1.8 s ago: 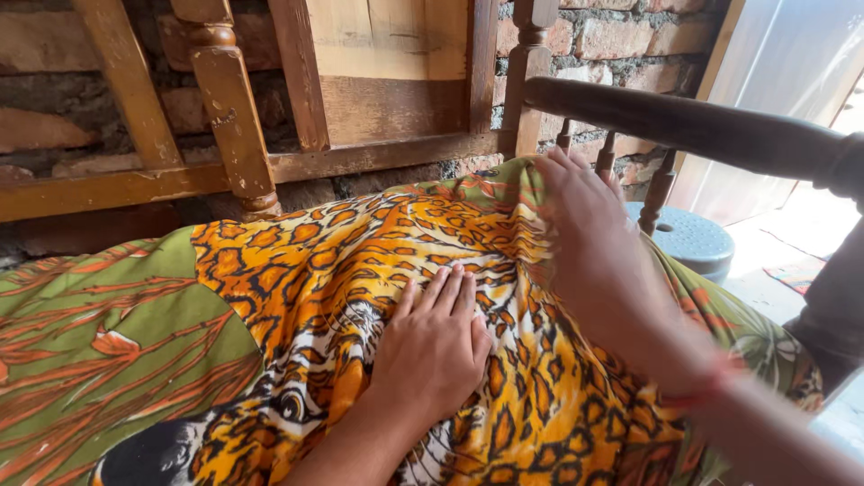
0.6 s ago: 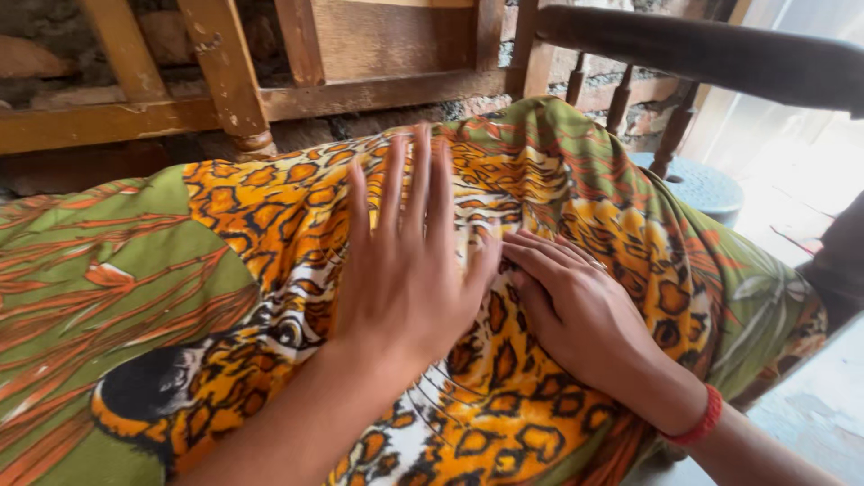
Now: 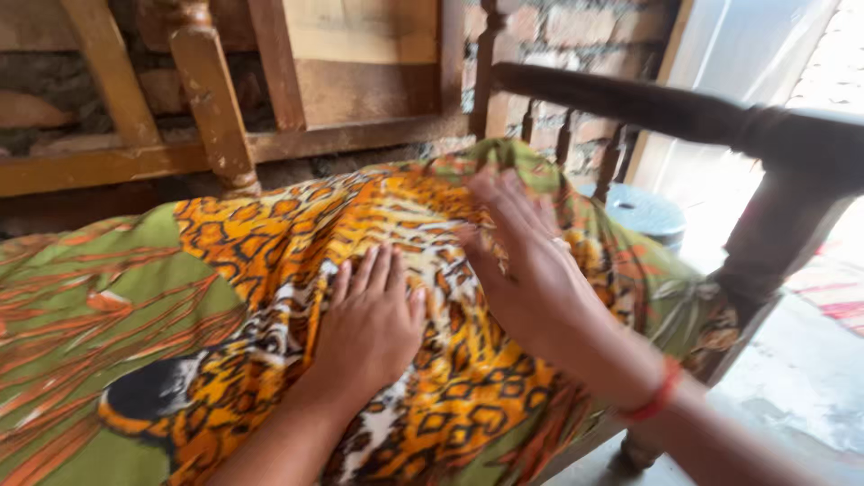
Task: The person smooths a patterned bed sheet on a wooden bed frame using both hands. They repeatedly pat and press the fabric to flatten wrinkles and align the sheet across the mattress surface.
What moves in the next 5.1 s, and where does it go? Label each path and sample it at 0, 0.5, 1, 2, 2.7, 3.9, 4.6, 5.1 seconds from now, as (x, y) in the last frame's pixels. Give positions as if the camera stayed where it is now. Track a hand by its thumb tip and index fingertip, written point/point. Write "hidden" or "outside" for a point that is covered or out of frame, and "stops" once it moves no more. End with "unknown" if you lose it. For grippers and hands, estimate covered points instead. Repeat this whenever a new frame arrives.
green and orange leopard-print bed sheet: (304, 317) (299, 336) (318, 335) (350, 310) (332, 310) (372, 305) (377, 283) (382, 271)
left hand: (417, 285)/(390, 244) (412, 292)/(384, 247) (416, 294)/(386, 251) (443, 322)/(412, 265) (443, 323)/(407, 266) (455, 314)/(417, 255) (434, 303)/(396, 254) (433, 300)/(393, 247)
right hand: (468, 276)/(481, 202) (474, 331)/(503, 264) (482, 341)/(520, 257) (483, 290)/(511, 229) (531, 209)/(566, 164) (514, 205)/(547, 130) (450, 298)/(474, 234) (478, 264)/(513, 206)

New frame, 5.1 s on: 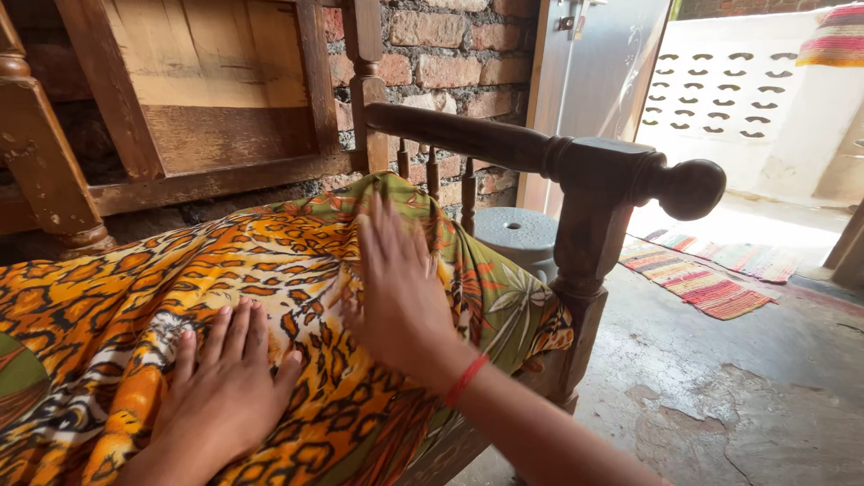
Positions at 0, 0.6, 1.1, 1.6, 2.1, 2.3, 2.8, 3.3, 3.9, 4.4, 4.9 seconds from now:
green and orange leopard-print bed sheet: (229, 331) (220, 331) (206, 335) (196, 331) (185, 341) (182, 353) (172, 359) (166, 370) (176, 373) (198, 356) (194, 355)
left hand: (295, 352)/(252, 301) (299, 355)/(234, 303) (297, 354)/(224, 311) (298, 358)/(227, 310) (300, 360)/(230, 314) (300, 363)/(231, 317) (298, 365)/(229, 315) (300, 366)/(229, 317) (308, 321)/(256, 287) (327, 311)/(305, 277) (325, 316)/(302, 277)
right hand: (329, 310)/(369, 248) (221, 307)/(231, 283) (361, 262)/(393, 267) (245, 285)/(264, 255) (361, 267)/(412, 233) (264, 271)/(275, 224) (348, 255)/(369, 231) (309, 298)/(313, 283) (432, 258)/(438, 248) (402, 269)/(422, 232) (404, 324)/(409, 280)

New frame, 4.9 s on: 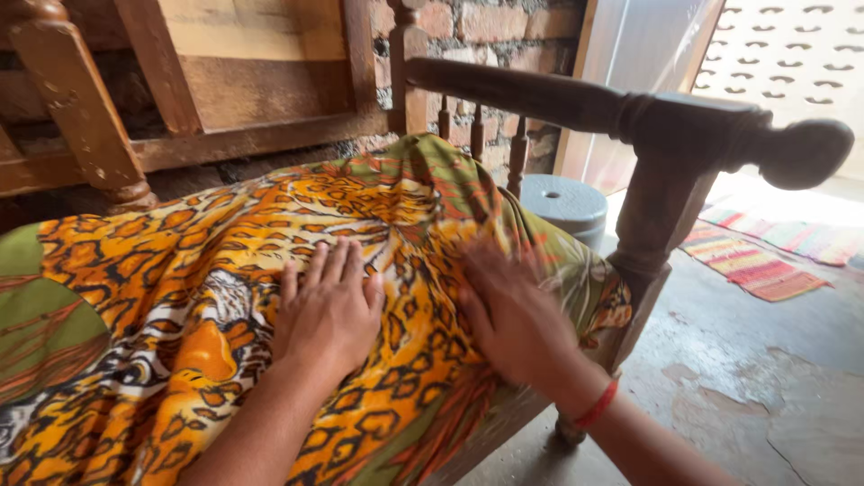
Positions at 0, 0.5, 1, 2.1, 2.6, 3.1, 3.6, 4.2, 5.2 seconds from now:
green and orange leopard-print bed sheet: (250, 311) (255, 313) (279, 299) (243, 306) (267, 309) (225, 282) (125, 329) (93, 438) (108, 418)
left hand: (375, 277)/(350, 237) (376, 278)/(348, 242) (371, 280)/(347, 241) (404, 273)/(349, 202) (411, 311)/(391, 252) (370, 333)/(334, 267) (302, 346)/(291, 260) (280, 334)/(240, 277) (276, 373)/(234, 323)
right hand: (461, 289)/(464, 243) (494, 252)/(525, 190) (501, 251)/(553, 223) (431, 275)/(457, 203) (444, 284)/(447, 241) (406, 288)/(411, 239) (334, 340)/(357, 256) (346, 342)/(343, 279) (326, 335)/(353, 268)

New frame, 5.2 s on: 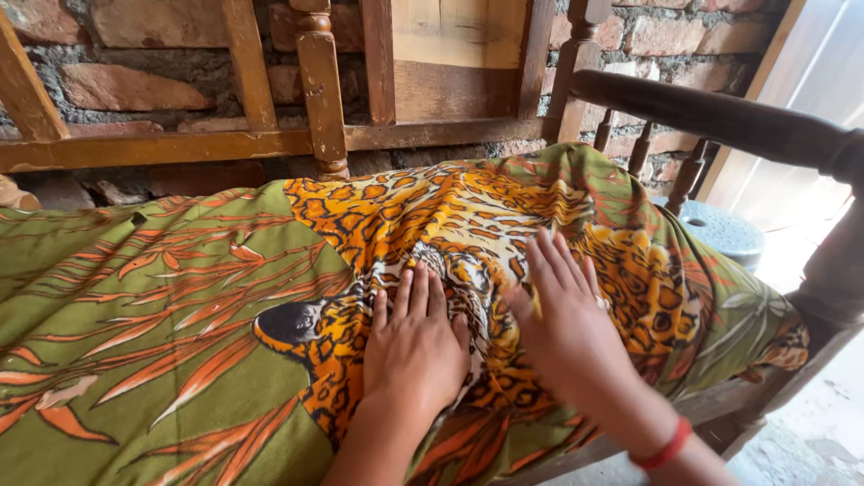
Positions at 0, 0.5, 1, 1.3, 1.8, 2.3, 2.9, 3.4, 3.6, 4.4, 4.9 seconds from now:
green and orange leopard-print bed sheet: (351, 317) (345, 296) (339, 298) (330, 303) (326, 294) (316, 299) (310, 314) (301, 314) (301, 322) (243, 313) (229, 322)
left hand: (459, 316)/(426, 271) (454, 315)/(425, 271) (422, 322)/(389, 274) (414, 328)/(389, 286) (430, 334)/(383, 284) (400, 320)/(369, 271) (331, 304)/(304, 265) (325, 299)/(313, 270) (271, 256)/(265, 241) (251, 277)/(238, 247) (233, 263)/(248, 252)
right hand: (513, 293)/(537, 244) (480, 336)/(478, 278) (514, 256)/(518, 206) (443, 348)/(440, 294) (465, 327)/(425, 312) (403, 305)/(393, 242) (381, 234)/(374, 205) (340, 318)/(334, 274) (341, 268)/(351, 247) (272, 319)/(274, 278) (261, 247)/(274, 213)

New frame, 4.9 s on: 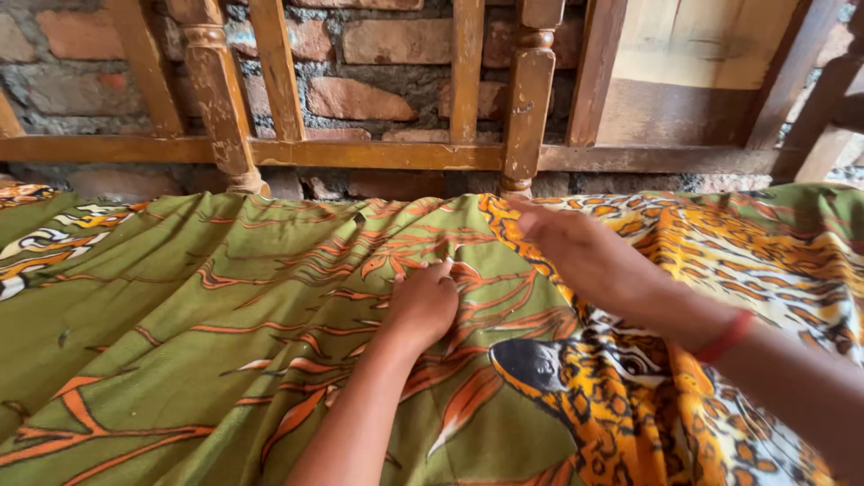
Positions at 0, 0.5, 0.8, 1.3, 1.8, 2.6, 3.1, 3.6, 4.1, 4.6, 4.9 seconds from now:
green and orange leopard-print bed sheet: (439, 337) (357, 352) (349, 356) (334, 382) (342, 407) (359, 384) (326, 388) (326, 393) (304, 376) stops
left hand: (443, 278)/(451, 267) (405, 253)/(417, 238) (409, 251)/(421, 237) (421, 265)/(435, 260) (343, 306)/(359, 286) (352, 326)/(367, 305) (348, 325)/(364, 303) (349, 343)/(356, 315) (334, 330)/(334, 294) stops
right hand: (500, 275)/(502, 238) (441, 300)/(436, 258) (446, 304)/(438, 265) (423, 368)/(404, 328) (387, 363)/(388, 337) (395, 448)/(377, 370) (399, 312)/(408, 284) (383, 479)/(360, 384) (401, 355)/(382, 342) (442, 368)/(416, 323) (456, 375)/(426, 327)

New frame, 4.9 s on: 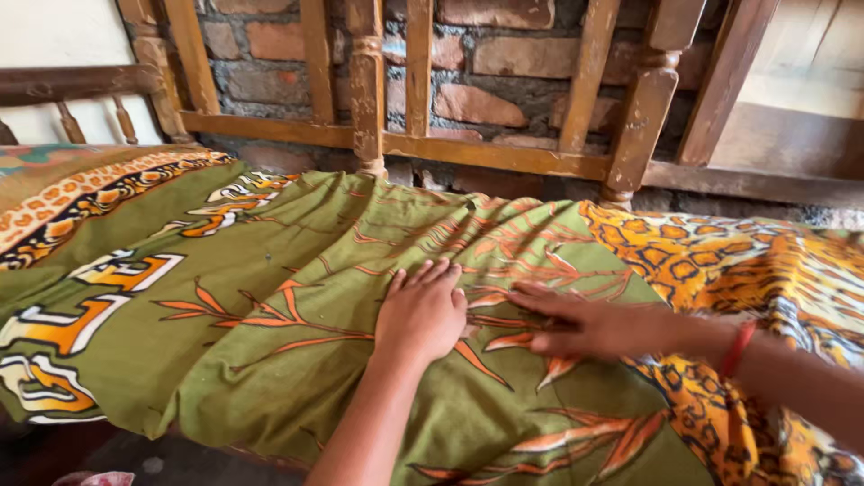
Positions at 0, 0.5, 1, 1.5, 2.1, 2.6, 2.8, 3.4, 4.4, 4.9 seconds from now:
green and orange leopard-print bed sheet: (425, 324) (427, 319) (409, 322) (405, 312) (413, 316) (380, 333) (369, 335) (362, 337) (370, 331) (364, 320)
left hand: (452, 288)/(451, 261) (456, 295)/(451, 267) (453, 294)/(446, 266) (456, 291)/(449, 268) (450, 290)/(455, 269) (508, 254)/(482, 205) (463, 297)/(409, 276) (425, 303)/(366, 295) (428, 300)/(396, 271) (420, 307)/(403, 271)
right hand: (552, 344)/(526, 303) (515, 296)/(527, 248) (488, 275)/(480, 271) (490, 299)/(491, 261) (485, 319)/(480, 278) (510, 323)/(505, 301) (507, 313)/(497, 288) (502, 313)/(493, 284) (497, 353)/(487, 307) (445, 315)/(454, 264)

